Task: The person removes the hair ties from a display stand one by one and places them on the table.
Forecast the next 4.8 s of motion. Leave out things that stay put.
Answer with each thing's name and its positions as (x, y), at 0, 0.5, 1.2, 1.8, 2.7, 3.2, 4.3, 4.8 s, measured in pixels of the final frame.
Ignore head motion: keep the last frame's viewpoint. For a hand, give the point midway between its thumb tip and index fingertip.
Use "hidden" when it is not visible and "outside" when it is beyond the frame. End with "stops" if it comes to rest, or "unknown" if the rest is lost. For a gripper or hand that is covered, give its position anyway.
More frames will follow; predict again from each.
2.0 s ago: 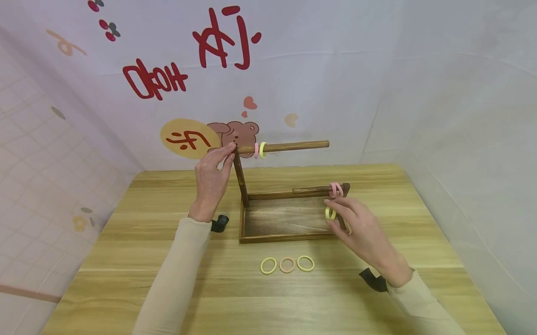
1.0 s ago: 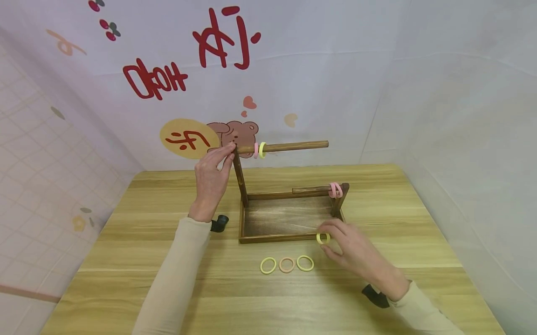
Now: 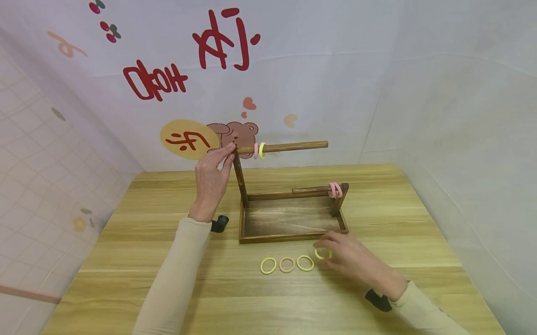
right hand: (320, 256) (320, 261) (322, 265) (322, 265) (319, 255) (315, 238) (302, 193) (291, 172)

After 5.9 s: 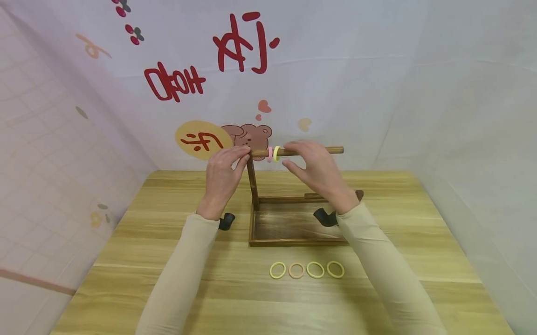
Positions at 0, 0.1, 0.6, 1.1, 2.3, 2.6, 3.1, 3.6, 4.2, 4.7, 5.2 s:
yellow hair tie: (276, 154) (276, 154) (275, 154) (276, 155) (279, 154) (281, 155) (286, 154) (289, 152) (293, 153) (297, 151) (299, 151)
right hand: (284, 155) (282, 155) (277, 155) (275, 155) (279, 155) (281, 155) (285, 154) (289, 153) (293, 153) (296, 152) (299, 151)

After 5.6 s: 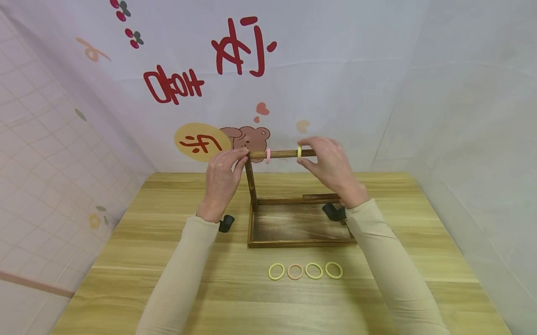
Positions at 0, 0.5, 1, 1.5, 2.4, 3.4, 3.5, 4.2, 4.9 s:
yellow hair tie: (300, 152) (302, 151) (305, 151) (308, 151) (314, 151) (320, 151) (321, 151) (324, 151) (328, 150)
right hand: (299, 152) (303, 152) (305, 152) (309, 151) (315, 151) (321, 151) (321, 151) (325, 151) (330, 150)

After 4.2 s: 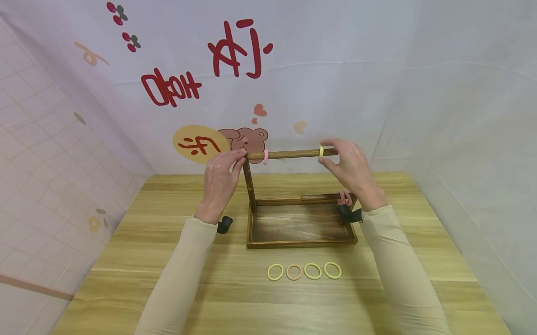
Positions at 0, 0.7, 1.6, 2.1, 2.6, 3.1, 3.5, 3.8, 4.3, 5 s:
yellow hair tie: (321, 152) (325, 151) (331, 151) (333, 151) (336, 151) (339, 151) (341, 151) (345, 152) (348, 155) (350, 168)
right hand: (322, 151) (327, 150) (331, 151) (334, 151) (336, 151) unknown

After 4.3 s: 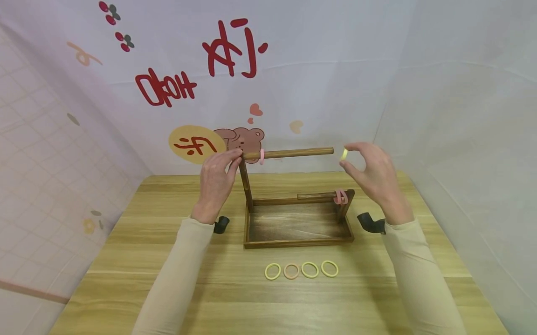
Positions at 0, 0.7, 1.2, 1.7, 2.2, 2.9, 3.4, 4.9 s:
yellow hair tie: (344, 154) (345, 167) (345, 178) (347, 189) (348, 204) (351, 222) (348, 236) (347, 264)
right hand: (346, 155) (347, 168) (348, 179) (349, 192) (349, 206) (352, 224) (348, 238) (345, 268)

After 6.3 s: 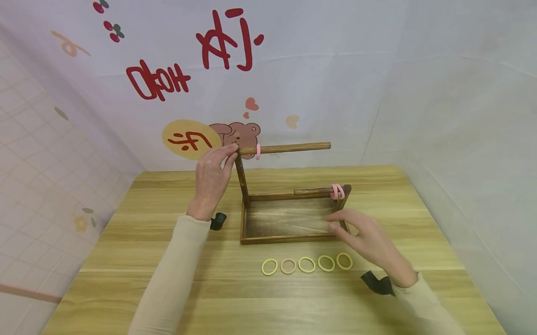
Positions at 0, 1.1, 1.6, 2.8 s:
right hand: (330, 226) (293, 177) (279, 162) (260, 151)

